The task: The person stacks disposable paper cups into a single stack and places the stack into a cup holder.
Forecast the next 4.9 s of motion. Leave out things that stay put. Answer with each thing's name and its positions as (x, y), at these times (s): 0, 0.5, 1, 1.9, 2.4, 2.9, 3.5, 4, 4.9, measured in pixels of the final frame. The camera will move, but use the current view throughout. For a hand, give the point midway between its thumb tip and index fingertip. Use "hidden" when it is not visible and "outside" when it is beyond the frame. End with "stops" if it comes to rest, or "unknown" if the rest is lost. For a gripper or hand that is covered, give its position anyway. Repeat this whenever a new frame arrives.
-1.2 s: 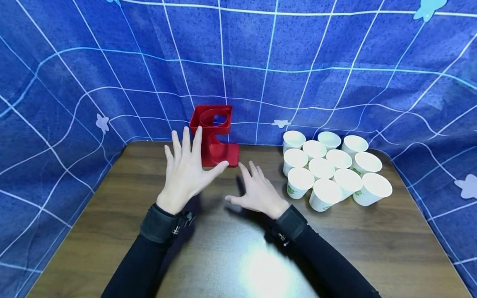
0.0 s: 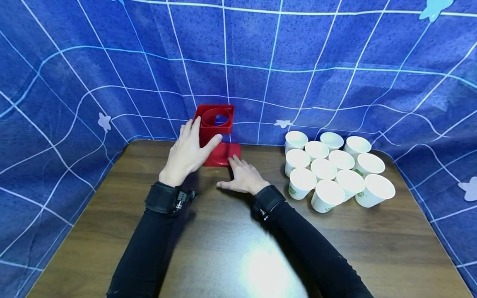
red plastic cup holder: (217, 136) (221, 141) (225, 152) (229, 173) stops
left hand: (204, 125) (206, 133) (202, 145) (203, 172) (203, 175) (202, 175) (196, 194) (228, 232) (260, 225)
right hand: (218, 170) (226, 173) (235, 181) (243, 206) (243, 207) (242, 207) (252, 212) (265, 224) (278, 223)

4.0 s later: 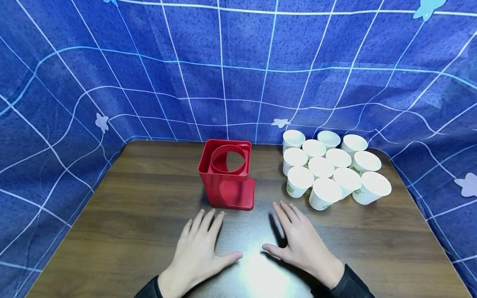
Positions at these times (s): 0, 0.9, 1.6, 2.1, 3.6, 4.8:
left hand: (227, 232) (259, 224) (252, 223) (253, 224) (287, 190) (294, 177)
right hand: (264, 223) (277, 222) (277, 223) (279, 224) (314, 203) (323, 201)

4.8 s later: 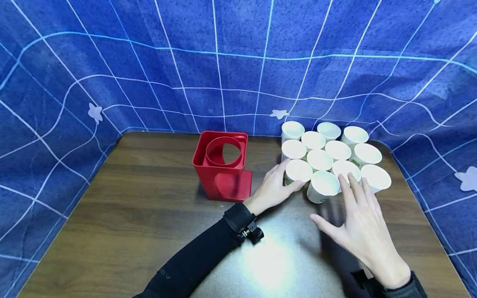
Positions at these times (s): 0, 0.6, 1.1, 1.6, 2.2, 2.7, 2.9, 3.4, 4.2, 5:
white paper cup with green print: (298, 173) (288, 190) (271, 204) (261, 214) (259, 219) (260, 217) (260, 218) stops
white paper cup with green print: (323, 186) (323, 186) (323, 186) (323, 186) (323, 186) (323, 186) (323, 186) (323, 186) (319, 186) (313, 185)
left hand: (292, 170) (282, 187) (263, 200) (252, 212) (254, 213) (258, 215) (258, 216) (259, 217) stops
right hand: (321, 196) (313, 198) (307, 200) (285, 213) (284, 218) (312, 200) (323, 195) (334, 190) (322, 188) (316, 186)

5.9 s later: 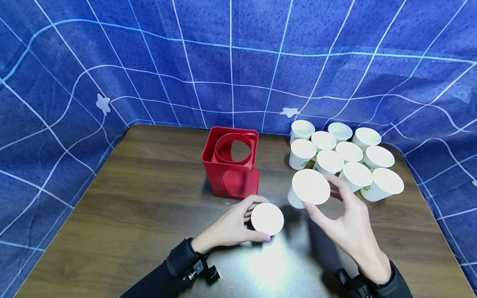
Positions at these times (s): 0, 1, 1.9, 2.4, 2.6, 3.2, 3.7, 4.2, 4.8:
white paper cup with green print: (309, 189) (291, 201) (275, 213) (273, 215) (272, 217) stops
right hand: (310, 190) (293, 204) (274, 214) (272, 216) (270, 219) (269, 222) (270, 221) (311, 191) (378, 166)

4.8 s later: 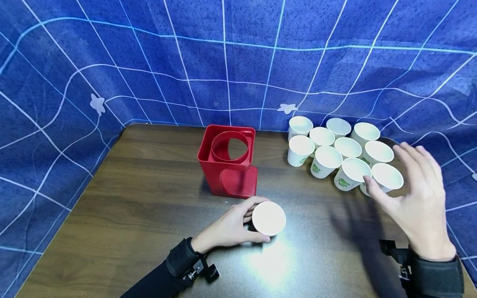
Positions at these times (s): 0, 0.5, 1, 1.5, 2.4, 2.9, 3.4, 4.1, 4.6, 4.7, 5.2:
white paper cup with green print: (384, 178) (384, 178) (384, 178) (384, 178) (389, 182) (399, 178) (377, 181) (320, 197) (291, 213) (288, 216) (280, 219)
right hand: (377, 163) (395, 161) (395, 165) (384, 172) (390, 176) (399, 171) (377, 176) (320, 194) (290, 211) (286, 213) (277, 217)

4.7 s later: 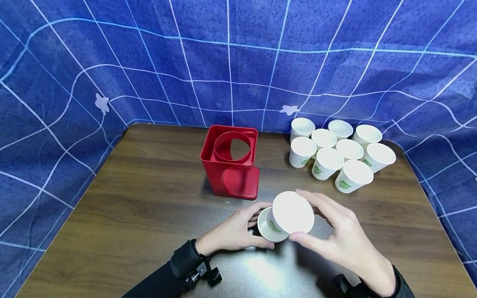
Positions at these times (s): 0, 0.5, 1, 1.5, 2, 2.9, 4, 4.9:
white paper cup with green print: (291, 214) (283, 218) (281, 219) (279, 219) (276, 220) stops
right hand: (288, 213) (279, 217) (277, 218) (274, 218) (270, 222) (268, 225) (270, 225) (328, 181)

